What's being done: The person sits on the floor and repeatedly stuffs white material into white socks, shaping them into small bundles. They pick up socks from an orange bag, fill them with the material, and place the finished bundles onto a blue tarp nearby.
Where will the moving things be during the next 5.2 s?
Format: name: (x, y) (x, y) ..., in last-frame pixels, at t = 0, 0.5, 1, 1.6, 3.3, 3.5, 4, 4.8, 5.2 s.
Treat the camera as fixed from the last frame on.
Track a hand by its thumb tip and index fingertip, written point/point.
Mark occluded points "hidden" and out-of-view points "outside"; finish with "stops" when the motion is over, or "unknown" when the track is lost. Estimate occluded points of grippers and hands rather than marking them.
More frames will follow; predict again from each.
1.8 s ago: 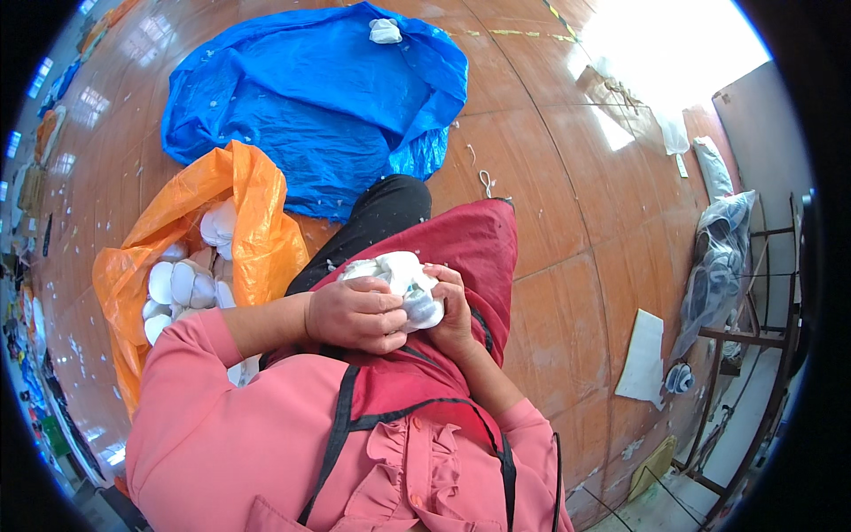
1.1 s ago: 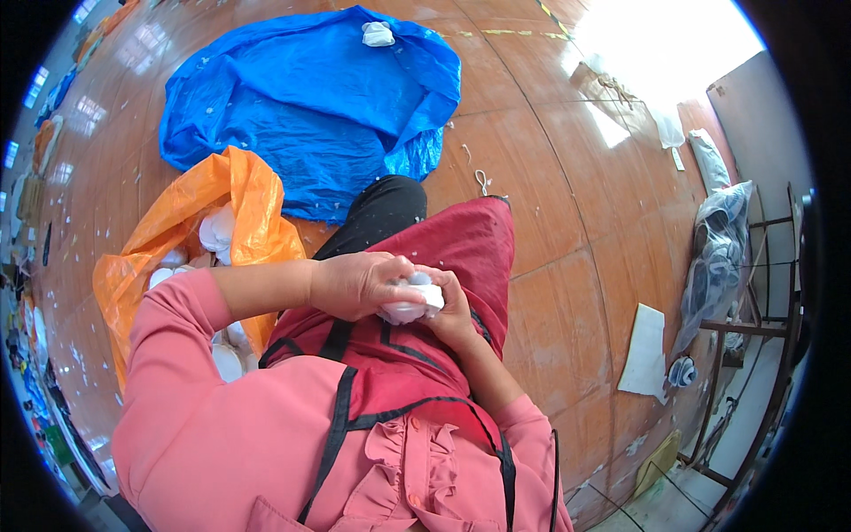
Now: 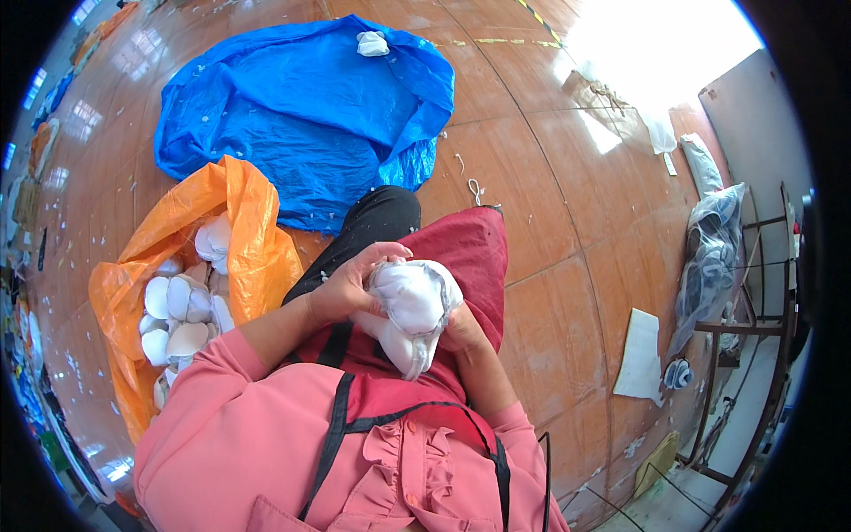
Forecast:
white stuffed sock bundle: (412, 309) (405, 315) (403, 313) (407, 331) (377, 343) (385, 338) (399, 316) (386, 291) (399, 303)
left hand: (390, 321)/(409, 254) (384, 321)/(404, 281) (388, 318)/(400, 277) (393, 343)/(407, 308) (398, 319)/(386, 320) (409, 303)/(393, 315) (419, 262)/(407, 279) (417, 331)/(401, 327) (398, 313)/(397, 301)
right hand: (449, 316)/(407, 267) (436, 314)/(406, 283) (425, 304)/(406, 278) (424, 339)/(412, 297) (402, 324)/(408, 314) (408, 325)/(415, 311) (417, 291)/(423, 284) (413, 332)/(413, 321) (410, 301)/(406, 321)

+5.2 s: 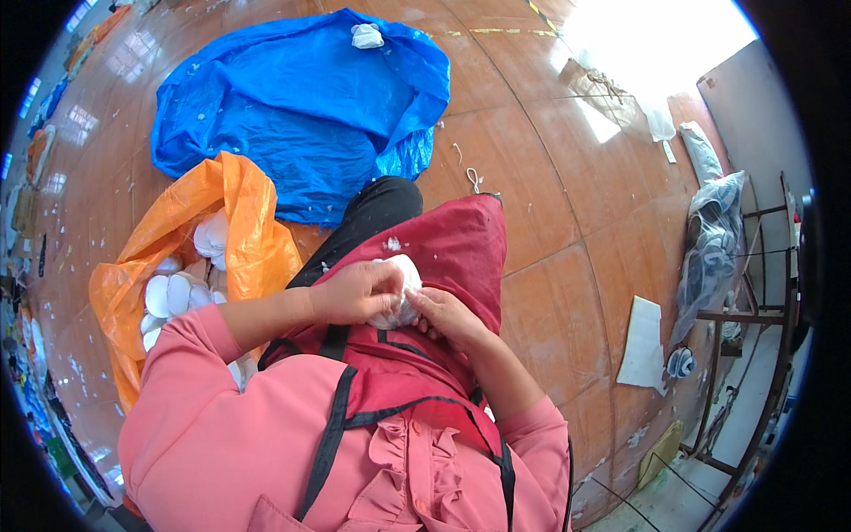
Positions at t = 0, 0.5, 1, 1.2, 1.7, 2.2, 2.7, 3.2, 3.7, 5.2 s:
white stuffed sock bundle: (399, 293) (382, 296) (378, 300) (379, 299) (383, 289) (401, 275) (396, 286) (392, 286) (395, 288) (382, 292)
left hand: (398, 303)/(396, 290) (403, 276)/(384, 260) (389, 281)/(370, 277) (393, 284)/(389, 257) (397, 269)/(395, 260) (407, 271)/(400, 258) (398, 257)/(384, 265) (391, 252)/(374, 265) (397, 258)/(379, 269) (385, 254)/(380, 262)
right hand: (410, 290)/(406, 311) (398, 304)/(395, 295) (397, 320)/(398, 310) (402, 322)/(403, 311) (404, 312)/(407, 292) (412, 288)/(412, 275) (403, 298)/(418, 296) (403, 300)/(414, 288) (393, 295)/(411, 293) (396, 303)/(411, 311)

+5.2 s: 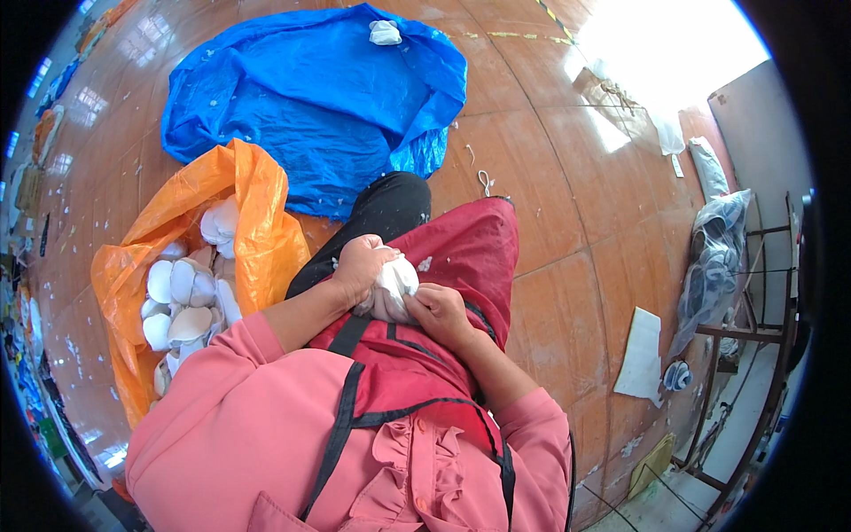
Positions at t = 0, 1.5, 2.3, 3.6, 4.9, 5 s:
white stuffed sock bundle: (392, 287) (390, 297) (394, 297) (396, 297) (424, 294) (424, 295)
left hand: (397, 250)/(391, 257) (402, 284)/(402, 272) (402, 272)/(388, 269) (406, 271)/(396, 269) (415, 313)/(423, 280) (416, 313)/(419, 281)
right hand: (406, 299)/(420, 308) (402, 296)/(406, 301) (413, 293)/(416, 300) (408, 295)/(414, 307) (436, 277)/(435, 286) (433, 278)/(433, 288)

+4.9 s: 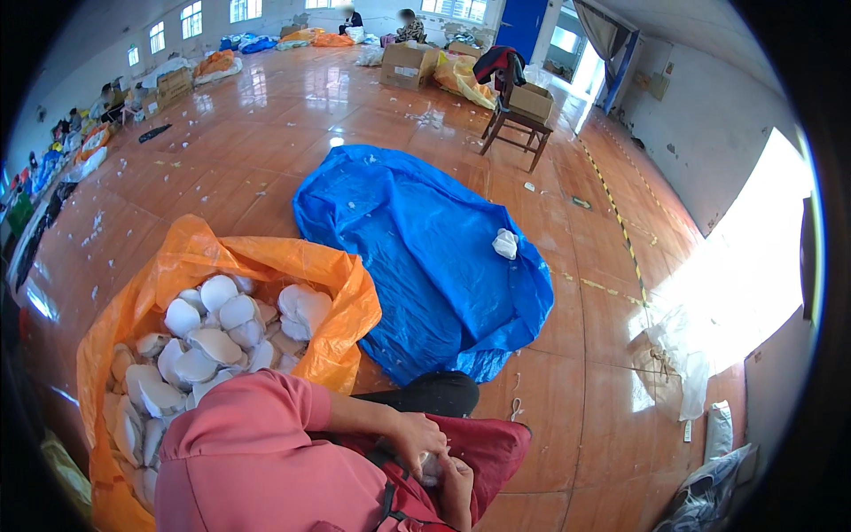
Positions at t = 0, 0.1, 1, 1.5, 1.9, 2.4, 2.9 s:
white stuffed sock bundle: (428, 467) (428, 467) (425, 477) (427, 478) (425, 469) (429, 452) (441, 452)
left hand: (416, 476)/(434, 457) (416, 476)/(431, 455) (411, 479)/(429, 468) (403, 482)/(445, 466) (406, 474)/(456, 452) (426, 458)/(467, 435) (448, 435)/(461, 432)
right hand: (444, 459)/(439, 466) (441, 459)/(437, 466) (444, 472)/(432, 476) (459, 471)/(452, 468) (459, 462)/(452, 464) (431, 475)/(458, 451) (461, 455)/(469, 444)

